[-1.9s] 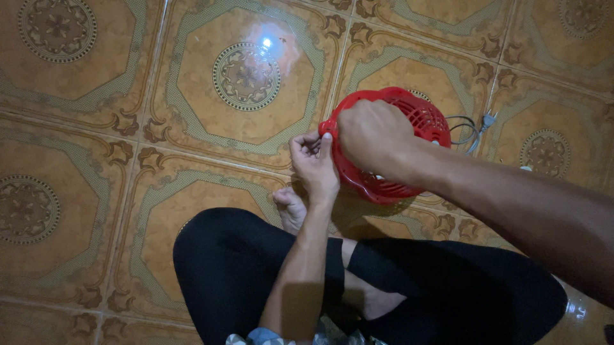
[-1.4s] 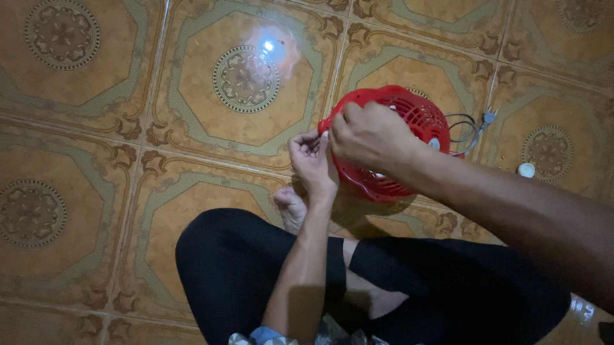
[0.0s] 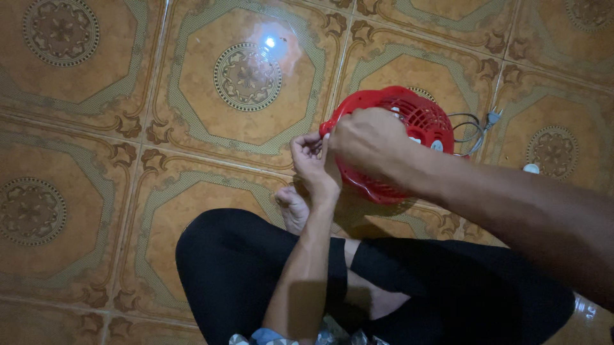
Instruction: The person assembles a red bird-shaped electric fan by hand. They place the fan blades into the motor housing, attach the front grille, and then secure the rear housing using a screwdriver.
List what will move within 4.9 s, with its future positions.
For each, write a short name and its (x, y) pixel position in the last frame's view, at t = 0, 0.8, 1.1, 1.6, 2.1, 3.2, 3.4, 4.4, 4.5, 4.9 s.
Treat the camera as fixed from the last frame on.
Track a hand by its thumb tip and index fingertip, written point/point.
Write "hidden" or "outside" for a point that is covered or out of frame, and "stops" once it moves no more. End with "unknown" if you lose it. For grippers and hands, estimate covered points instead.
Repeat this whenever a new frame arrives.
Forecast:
red electric fan: (391, 144) (390, 144) (389, 145) (387, 143) (388, 145) (407, 154) (434, 154) (449, 157) stops
small screwdriver: hidden hidden hidden hidden hidden (460, 161) (462, 157) (522, 204) stops
left hand: (327, 136)/(315, 136) (329, 136)/(314, 135) (328, 137)/(316, 137) (327, 136)/(314, 137) (326, 137)/(313, 139) (361, 142)/(340, 121) (404, 160)/(394, 132) (508, 187)/(507, 182) stops
right hand: (351, 146)/(356, 141) (350, 141)/(354, 132) (348, 139)/(356, 139) (346, 134)/(355, 131) (346, 145)/(353, 143) (453, 161)/(452, 159) (461, 163)/(460, 161) (515, 200)/(520, 198) (516, 201)/(522, 197) (524, 196)/(533, 190)

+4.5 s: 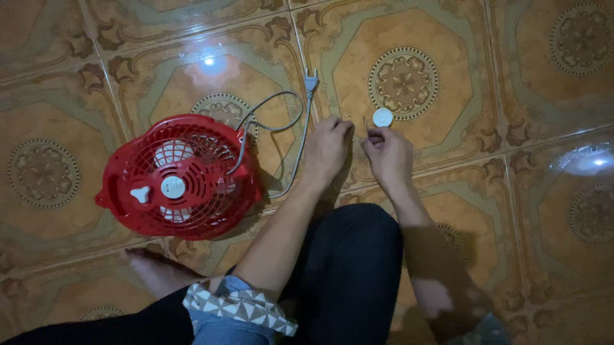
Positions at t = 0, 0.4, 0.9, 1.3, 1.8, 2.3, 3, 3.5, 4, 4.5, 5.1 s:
red electric fan: (181, 177) (181, 177) (181, 177) (181, 177) (181, 177) (151, 129) (137, 131) (145, 127) (152, 121) (158, 118) (162, 117)
small screw: hidden (351, 130) (314, 133) (295, 146) (277, 151) (263, 144) (249, 151) hidden hidden hidden hidden
left hand: (350, 131)/(350, 127) (347, 131)/(347, 128) (313, 133)/(316, 133) (288, 154)/(292, 152) (272, 160)/(274, 157) (239, 165)/(245, 168) (237, 161)/(244, 159) (235, 159)/(243, 161) (228, 158)/(245, 161) (227, 158)/(239, 166) (343, 135)/(335, 122)
right hand: (364, 139)/(370, 132) (358, 135)/(362, 126) (321, 134)/(323, 126) (298, 140)/(299, 138) (276, 147)/(278, 147) (262, 143)/(261, 142) (250, 150)/(250, 148) (255, 142)/(256, 140) (250, 144)/(248, 152) (259, 138)/(253, 146) (347, 117)/(351, 107)

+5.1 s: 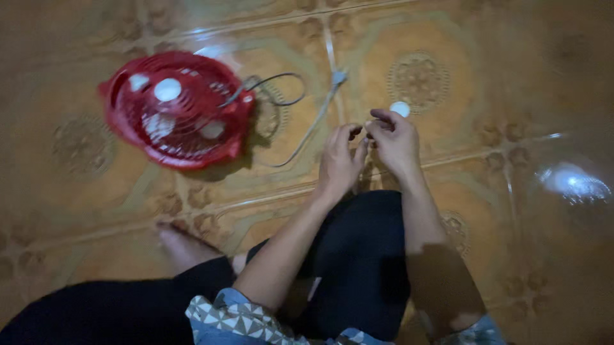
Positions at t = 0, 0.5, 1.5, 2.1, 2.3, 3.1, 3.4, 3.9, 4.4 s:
red electric fan: (178, 109) (178, 109) (178, 109) (190, 130) (187, 130) (179, 128) (178, 126) (178, 125) (192, 125)
small screwdriver: (394, 142) (393, 140) (290, 153) (261, 163) (254, 164) hidden hidden hidden hidden
left hand: (363, 142)/(356, 128) (385, 137)/(384, 131) (276, 154)/(281, 156) (254, 161)/(259, 162) (254, 159)/(262, 164) (257, 162)/(265, 174) (254, 161)/(266, 169) (248, 164)/(255, 174) (247, 166)/(254, 180)
right hand: (368, 124)/(372, 113) (387, 147)/(395, 142) (299, 155)/(293, 144) (272, 164)/(267, 149) (268, 165)/(265, 155) (257, 158)/(261, 153) (261, 168)/(272, 164) (248, 160)/(250, 153) (245, 167)/(246, 160)

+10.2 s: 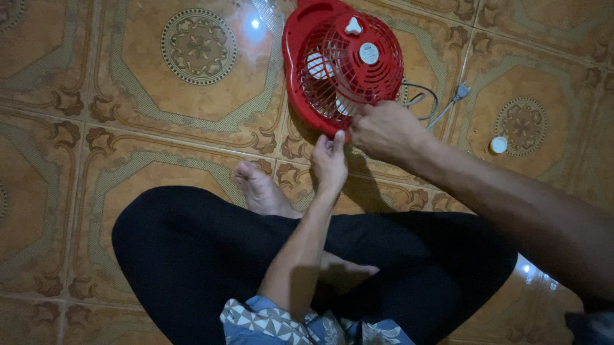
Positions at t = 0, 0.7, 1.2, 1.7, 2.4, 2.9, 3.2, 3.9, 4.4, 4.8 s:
red electric fan: (342, 66) (344, 64) (345, 65) (352, 66) (385, 70) stops
small screwdriver: hidden hidden hidden hidden (467, 119) (502, 151) (511, 166) (515, 176) (517, 183) (517, 183)
small screw: hidden hidden hidden hidden hidden hidden (488, 158) (472, 147) (408, 138) (402, 138)
left hand: (341, 130)/(337, 142) (343, 130)/(339, 145) (340, 131)/(342, 141) (341, 128)/(335, 136) (391, 154)/(379, 143) (480, 160)/(479, 153) (484, 161)/(485, 153) (467, 147)/(463, 144) (414, 141)/(409, 139) (422, 125)/(430, 100)
right hand: (365, 138)/(367, 135) (366, 143)/(371, 139) (356, 140)/(363, 139) (369, 127)/(374, 123) (464, 126)/(459, 117) (491, 154)/(492, 150) (490, 167)/(492, 163) (480, 152)/(478, 144) (402, 138)/(398, 139) (406, 130)/(406, 117)

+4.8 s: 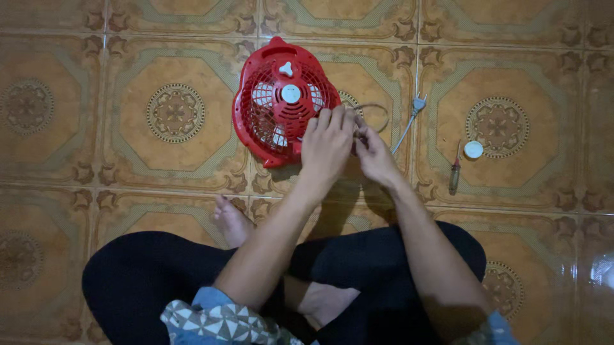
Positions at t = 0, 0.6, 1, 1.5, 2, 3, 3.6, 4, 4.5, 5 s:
red electric fan: (286, 103) (289, 109) (284, 110) (289, 102) (295, 101) (297, 95) stops
small screwdriver: (456, 171) (456, 171) (456, 171) (456, 171) (456, 171) (456, 171) (454, 162) (457, 164) (413, 162) (342, 154)
small screw: (343, 148) (338, 148) (332, 154) (318, 164) hidden hidden hidden hidden hidden hidden
left hand: (346, 134)/(347, 111) (274, 103)/(270, 100) (254, 116)/(246, 115) (264, 116)/(259, 116) (272, 115)/(264, 116) (345, 136)/(338, 110) (433, 170)/(436, 152) (437, 172)/(440, 156) (347, 164)/(345, 165) (318, 162)/(316, 161)
right hand: (356, 141)/(354, 128) (339, 147)/(343, 147) (333, 153)/(333, 147) (321, 163)/(323, 156) (323, 167)/(329, 161) (384, 153)/(377, 134) (437, 168)/(451, 167) (441, 170)/(448, 170) (404, 167)/(400, 158) (341, 158)/(342, 151)

